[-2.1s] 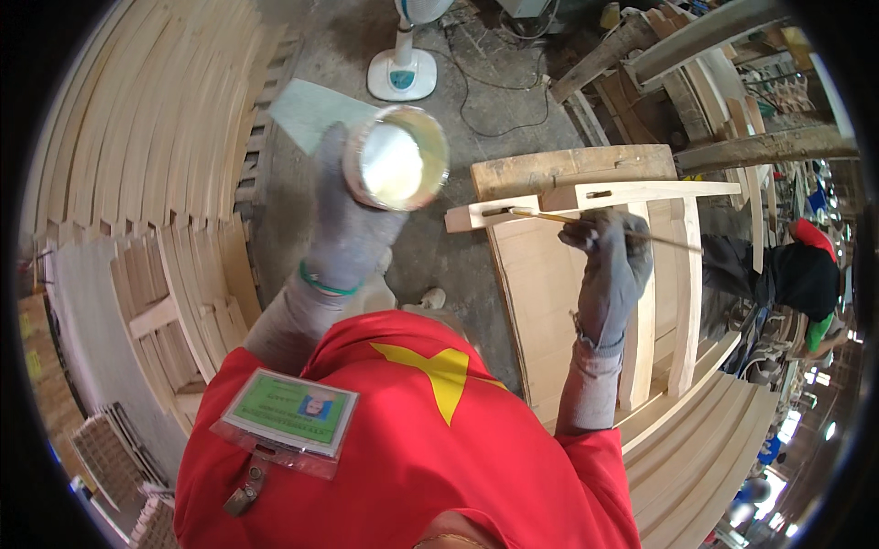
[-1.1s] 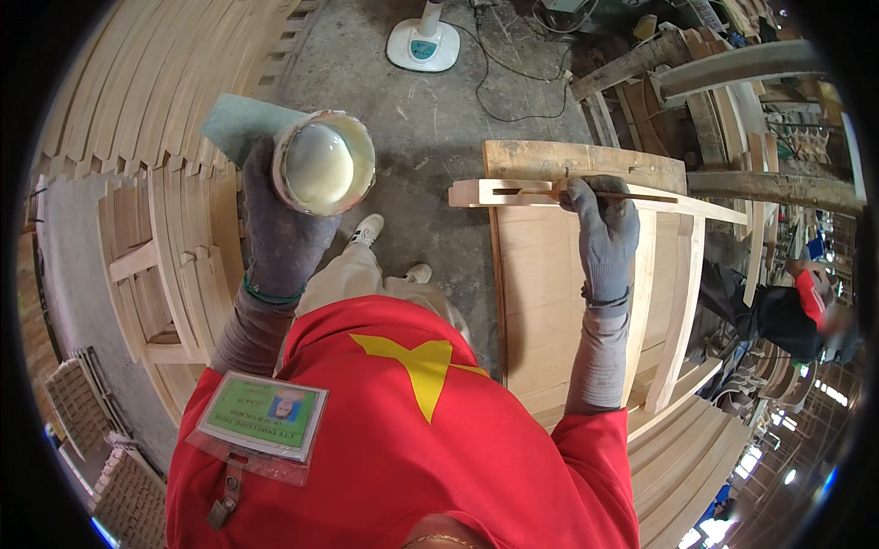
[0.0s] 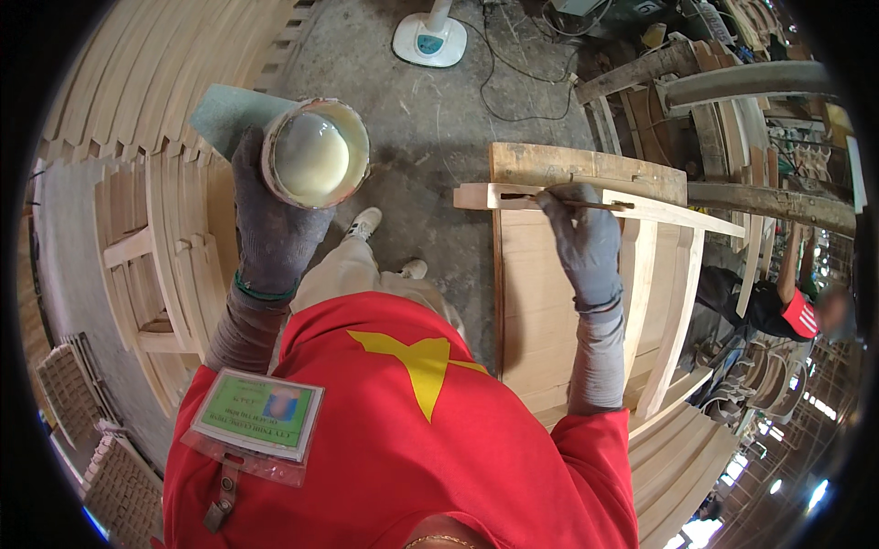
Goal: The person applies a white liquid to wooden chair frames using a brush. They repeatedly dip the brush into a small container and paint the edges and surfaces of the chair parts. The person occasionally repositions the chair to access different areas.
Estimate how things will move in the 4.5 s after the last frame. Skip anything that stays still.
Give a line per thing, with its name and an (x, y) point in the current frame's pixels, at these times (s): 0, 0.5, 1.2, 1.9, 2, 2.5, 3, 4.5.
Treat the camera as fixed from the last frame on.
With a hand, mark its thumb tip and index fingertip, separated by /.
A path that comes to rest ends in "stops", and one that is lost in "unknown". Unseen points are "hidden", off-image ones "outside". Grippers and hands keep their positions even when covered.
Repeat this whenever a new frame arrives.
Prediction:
small white glue cup: (316, 154) (309, 156) (315, 125) (381, 76) (411, 80) (593, 266) (597, 427) (587, 381)
thin wooden brush: (570, 203) (568, 204) (577, 209) (615, 237) (634, 263) (564, 403) (513, 545) (477, 515)
flat gray-green scraper sheet: (229, 117) (215, 122) (230, 86) (307, 14) (341, 3) (533, 128) (593, 327) (629, 339)
left hand: (339, 179)/(288, 124) (350, 182)/(298, 114) (355, 152)/(319, 81) (389, 120)/(379, 34) (413, 130)/(413, 33) (571, 183)/(610, 189) (581, 384)/(619, 368) (619, 356)/(611, 373)
right hand: (543, 200)/(553, 196) (541, 201)/(549, 200) (550, 201)/(556, 200) (607, 231)/(613, 223) (624, 253)/(633, 247) (538, 398)/(569, 405) (494, 535)/outside (486, 506)/(482, 505)

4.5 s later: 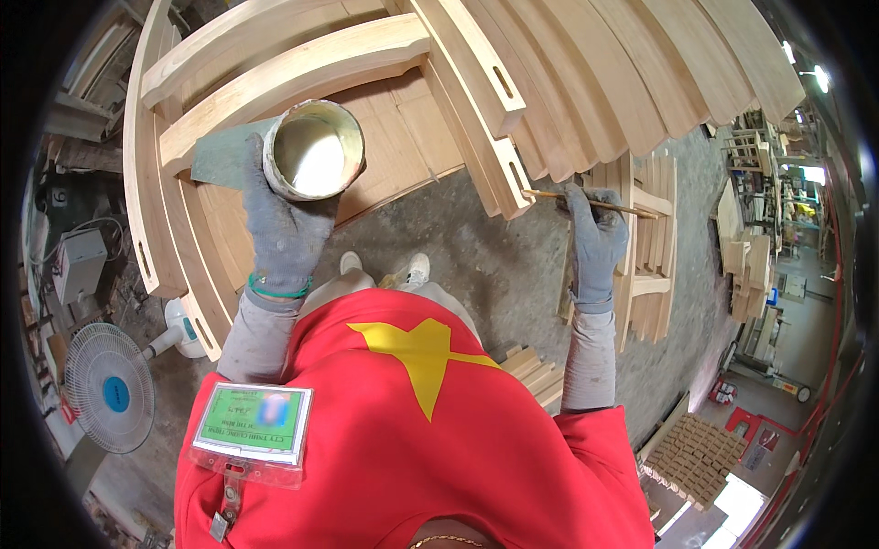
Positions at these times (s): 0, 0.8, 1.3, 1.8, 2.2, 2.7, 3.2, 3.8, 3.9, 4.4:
small white glue cup: (313, 151) (292, 154) (293, 160) (285, 171) (285, 167) (288, 184) (293, 216) (399, 245) (388, 243) (346, 252)
thin wooden brush: (591, 203) (580, 178) (580, 183) (569, 171) (568, 182) (562, 231) (573, 243) (521, 259) (514, 258) (516, 231)
flat gray-green scraper sheet: (227, 156) (210, 163) (210, 169) (202, 183) (201, 179) (204, 199) (204, 235) (297, 210) (289, 207) (271, 259)
left hand: (253, 149)/(292, 121) (235, 154)/(272, 125) (238, 161)/(274, 131) (227, 175)/(261, 142) (232, 171)/(265, 140) (234, 189)/(267, 153) (229, 229)/(267, 184) (351, 245)/(354, 198) (324, 224)/(359, 193) (293, 251)/(329, 221)
right hand: (573, 192)/(575, 194) (568, 167)/(570, 170) (559, 171)/(562, 173) (542, 168)/(548, 172) (544, 177)/(550, 180) (547, 227)/(549, 216) (566, 251)/(567, 242) (492, 260)/(511, 251) (493, 265)/(506, 254) (494, 244)/(489, 234)

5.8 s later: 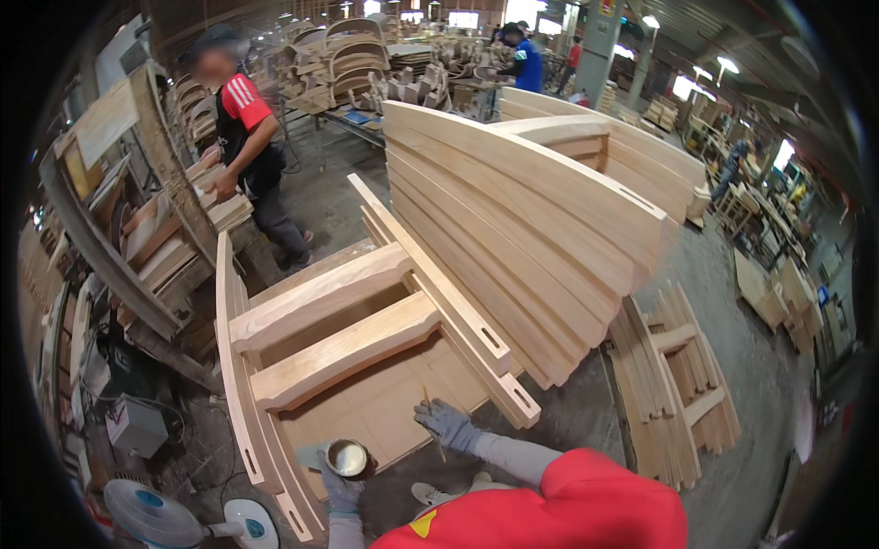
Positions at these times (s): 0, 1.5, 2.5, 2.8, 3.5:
small white glue cup: (346, 458) (706, 358) (667, 236) (662, 247) (670, 284)
thin wooden brush: (434, 423) (770, 366) (692, 228) (684, 221) (669, 215)
flat gray-green scraper sheet: (310, 457) (684, 336) (658, 258) (675, 292) (697, 344)
left hand: (318, 451)/(342, 441) (699, 343)/(696, 329) (672, 247)/(641, 219) (682, 271)/(642, 250) (695, 327)/(663, 293)
right hand: (427, 425)/(417, 415) (764, 370)/(770, 359) (692, 228)/(693, 220) (682, 219)/(680, 214) (670, 206)/(664, 210)

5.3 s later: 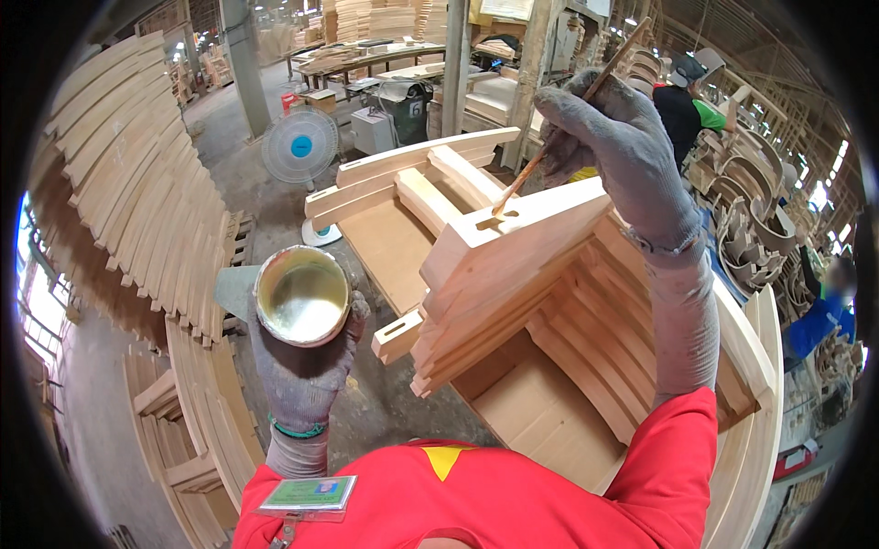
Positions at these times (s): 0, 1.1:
thin wooden brush: (570, 121) (551, 110)
flat gray-green scraper sheet: (236, 290) (218, 292)
left hand: (288, 305)/(297, 269) (304, 322)/(284, 270)
right hand: (553, 96)/(544, 109) (516, 126)/(523, 139)

